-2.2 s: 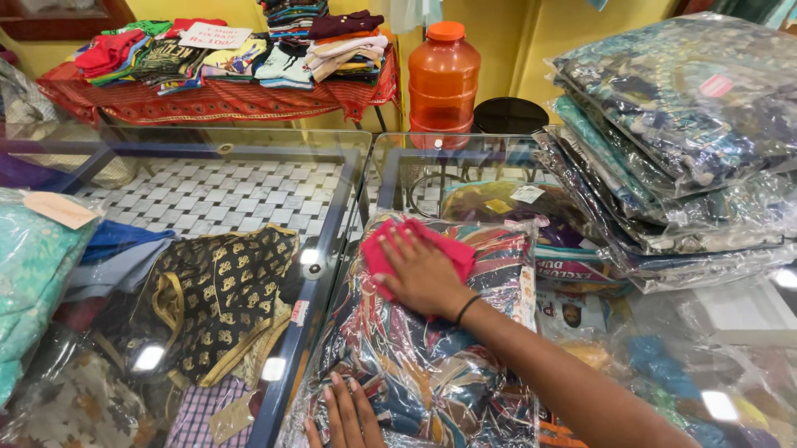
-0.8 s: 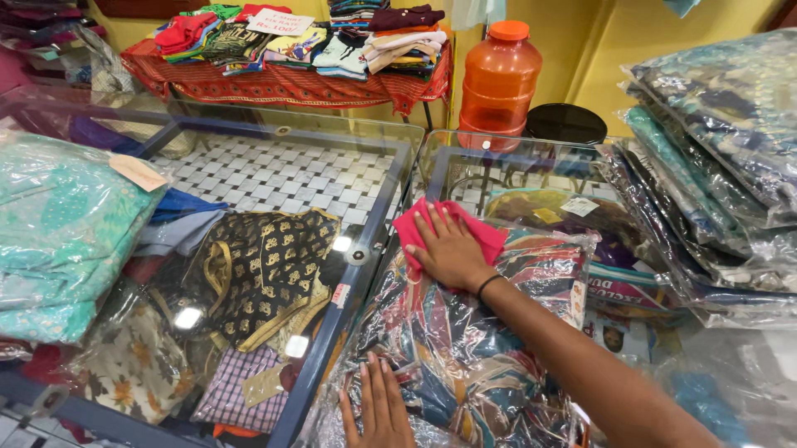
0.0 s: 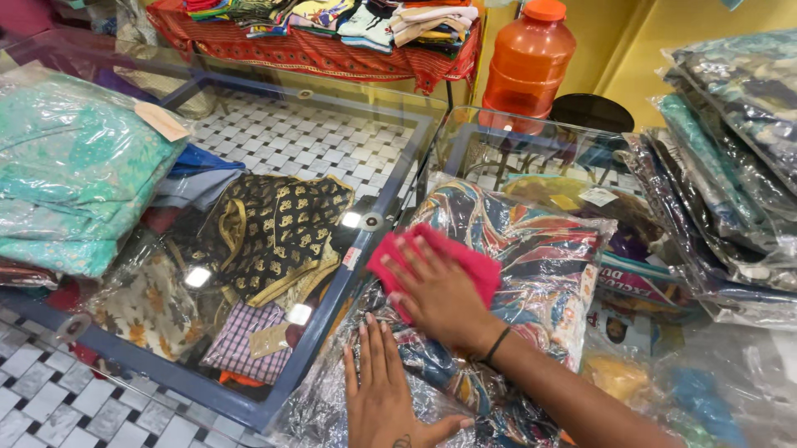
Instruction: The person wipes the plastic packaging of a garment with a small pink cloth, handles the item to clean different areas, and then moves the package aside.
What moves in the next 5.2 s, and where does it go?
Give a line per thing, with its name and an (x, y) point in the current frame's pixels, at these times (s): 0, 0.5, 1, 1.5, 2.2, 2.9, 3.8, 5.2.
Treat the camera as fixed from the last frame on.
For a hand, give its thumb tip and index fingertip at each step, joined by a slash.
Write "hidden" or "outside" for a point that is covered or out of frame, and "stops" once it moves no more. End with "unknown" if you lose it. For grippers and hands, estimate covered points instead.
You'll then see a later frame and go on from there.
small pink cloth: (436, 271) (505, 367) (440, 317) (563, 274) (548, 308) (528, 349) (503, 302) (401, 347)
left hand: (470, 417)/(379, 319) (471, 431)/(371, 330) (472, 429)/(368, 344) (467, 446)/(374, 355) (472, 446)/(374, 352) (465, 440)/(372, 354) (474, 446)/(372, 358) outside/(358, 371)
right hand: (395, 295)/(387, 253) (463, 407)/(443, 347) (405, 353)/(385, 305) (527, 284)/(518, 246) (503, 335)/(491, 289) (486, 383)/(465, 334) (464, 335)/(441, 292) (378, 400)/(344, 360)

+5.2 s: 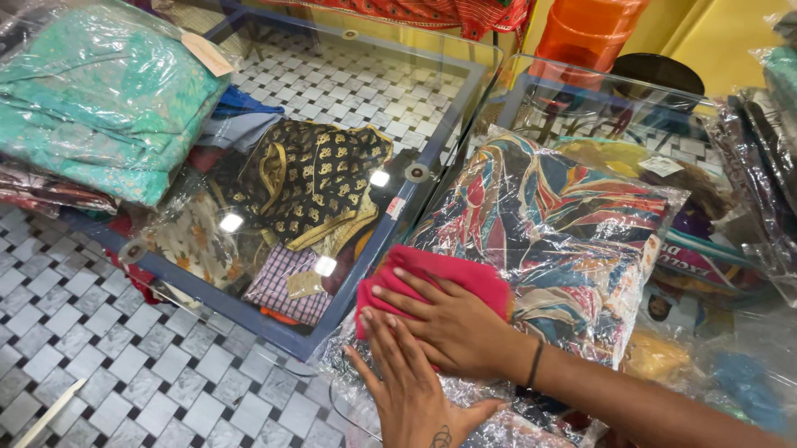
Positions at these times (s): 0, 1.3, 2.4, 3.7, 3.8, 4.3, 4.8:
small pink cloth: (432, 296) (495, 396) (478, 353) (415, 337) (403, 350) outside (635, 437)
left hand: (498, 404)/(388, 315) (342, 320)/(338, 324) (342, 322)/(344, 321) (331, 309)/(333, 290) (329, 307)/(327, 288) (325, 309)/(325, 286) (361, 366)/(344, 336)
right hand: (405, 344)/(374, 303) outside/(435, 385) (444, 399)/(411, 350) (388, 384)/(365, 322) (370, 394)/(347, 329) outside (651, 436)/(612, 430)

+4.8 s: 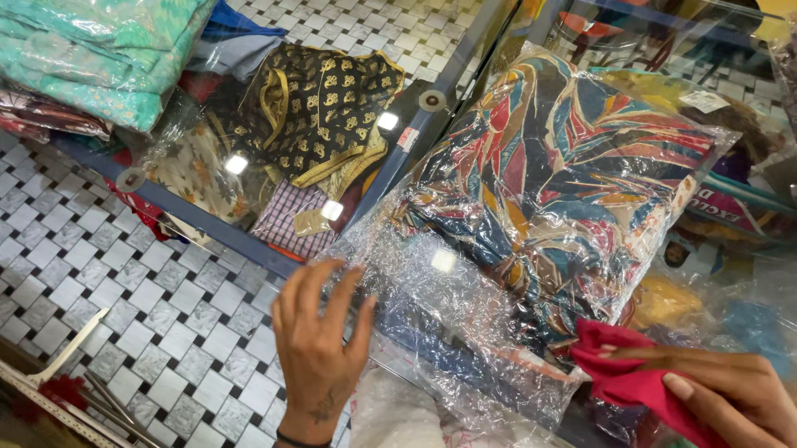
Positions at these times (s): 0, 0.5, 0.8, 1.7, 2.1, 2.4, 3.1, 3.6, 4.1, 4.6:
small pink cloth: (641, 380) (544, 347) (530, 352) (532, 354) (532, 352) (531, 353) (530, 349) (635, 351) (697, 360) (673, 351)
left hand: (366, 299)/(349, 269) (421, 397)/(416, 347) (422, 395)/(419, 359) (413, 369)/(412, 358) (408, 372)/(405, 365) (412, 366)/(404, 359) (294, 344)/(280, 344) (250, 340)/(220, 321) (318, 230)/(329, 173) (375, 223)/(401, 161)
right hand: (658, 379)/(617, 372) (524, 355)/(492, 336) (506, 420)/(470, 357) (503, 403)/(478, 354) (504, 399)/(477, 357) (503, 398)/(477, 356) (502, 394)/(476, 353) (607, 361)/(591, 336) (602, 380)/(585, 345) (597, 361)/(574, 316)

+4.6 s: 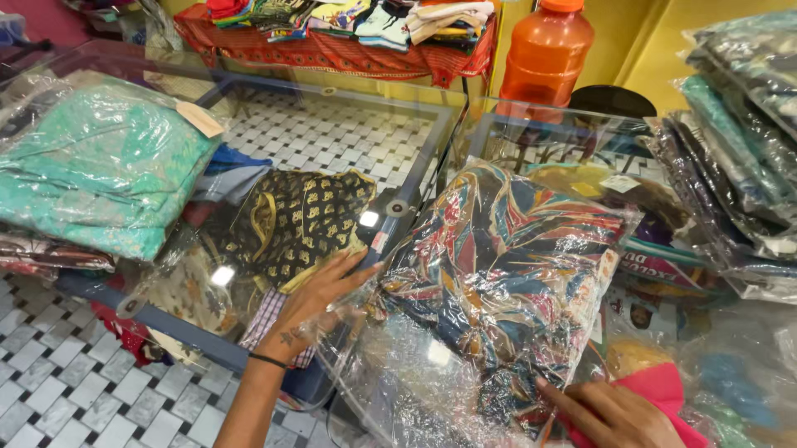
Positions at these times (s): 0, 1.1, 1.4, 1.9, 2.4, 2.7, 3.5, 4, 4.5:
small pink cloth: (641, 404) (721, 312) (778, 256) (620, 273) (540, 299) (523, 313) (478, 352) (499, 267) (534, 217)
multicolored leaf-print garment in clear plastic: (492, 292) (613, 203) (561, 260) (512, 303) (498, 296) (506, 285) (512, 284) (508, 265) (534, 266)
left hand: (356, 318)/(373, 262) (418, 184)/(430, 182) (374, 151)/(410, 187) (389, 226)/(395, 242) (397, 237)/(389, 226) (400, 237)/(392, 227) (400, 244)/(378, 225) (426, 252)/(407, 230) (454, 213)/(434, 185)
right hand: (581, 426)/(549, 382) (720, 252)/(722, 232) (757, 168)/(757, 150) (604, 219)/(604, 215) (513, 336)/(506, 264) (499, 326)/(498, 281) (460, 373)/(434, 336) (461, 277)/(467, 230) (500, 222)/(511, 189)

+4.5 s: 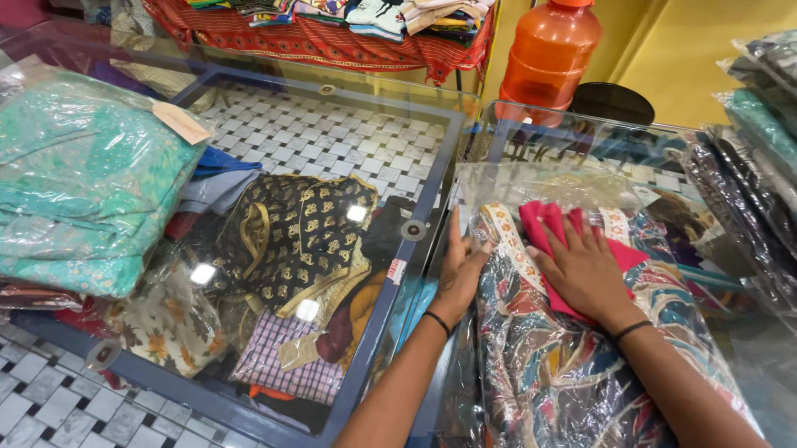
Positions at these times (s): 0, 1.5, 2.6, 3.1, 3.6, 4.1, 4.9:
small pink cloth: (575, 253) (538, 321) (527, 279) (521, 321) (519, 331) (571, 353) (593, 369)
multicolored leaf-print garment in clear plastic: (585, 317) (584, 306) (578, 294) (587, 304) (582, 302) (602, 314) (585, 292)
left hand: (484, 246)/(457, 211) (450, 228)/(490, 226) (459, 223)/(478, 213) (436, 225)/(491, 221) (439, 222)/(481, 211) (517, 286)/(513, 247) (492, 260)/(493, 223)
right hand: (536, 258)/(547, 218) (500, 332)/(507, 280) (495, 283)/(500, 239) (487, 341)/(484, 289) (487, 354)/(482, 304) (516, 364)/(534, 323) (540, 373)/(553, 321)

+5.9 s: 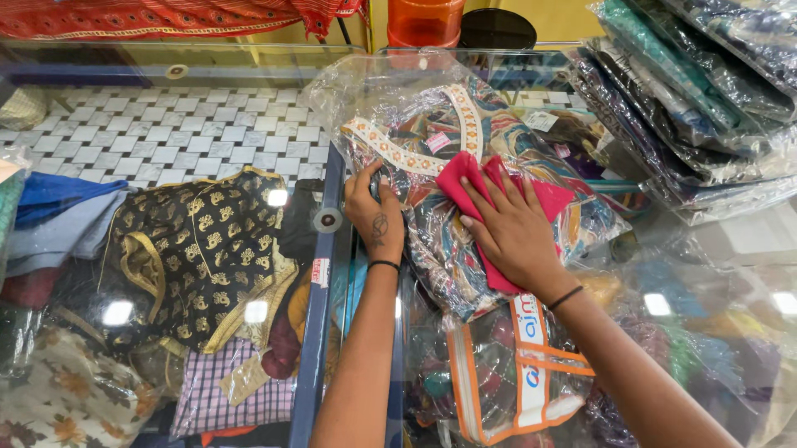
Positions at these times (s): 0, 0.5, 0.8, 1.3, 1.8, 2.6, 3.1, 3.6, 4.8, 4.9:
small pink cloth: (501, 212) (565, 207) (530, 206) (510, 217) (459, 248) (526, 205) (497, 265) (546, 234) (498, 163) (503, 158)
multicolored leaf-print garment in clear plastic: (473, 187) (457, 180) (467, 181) (459, 171) (466, 167) (455, 168) (428, 186) (434, 173) (454, 188) (455, 188)
left hand: (381, 183)/(377, 163) (381, 172)/(377, 154) (424, 205)/(381, 174) (442, 244)/(400, 193) (423, 217)/(400, 195) (426, 235)/(399, 189) (348, 231)/(326, 170) (434, 228)/(404, 189) (423, 238)/(407, 190) (425, 238)/(408, 188)
right hand: (464, 223)/(462, 179) (522, 215)/(531, 171) (491, 221)/(494, 176) (476, 232)/(472, 187) (434, 255)/(437, 210) (492, 220)/(496, 177) (469, 283)/(465, 234) (510, 236)/(529, 193) (475, 172)/(471, 143) (477, 164)/(472, 139)

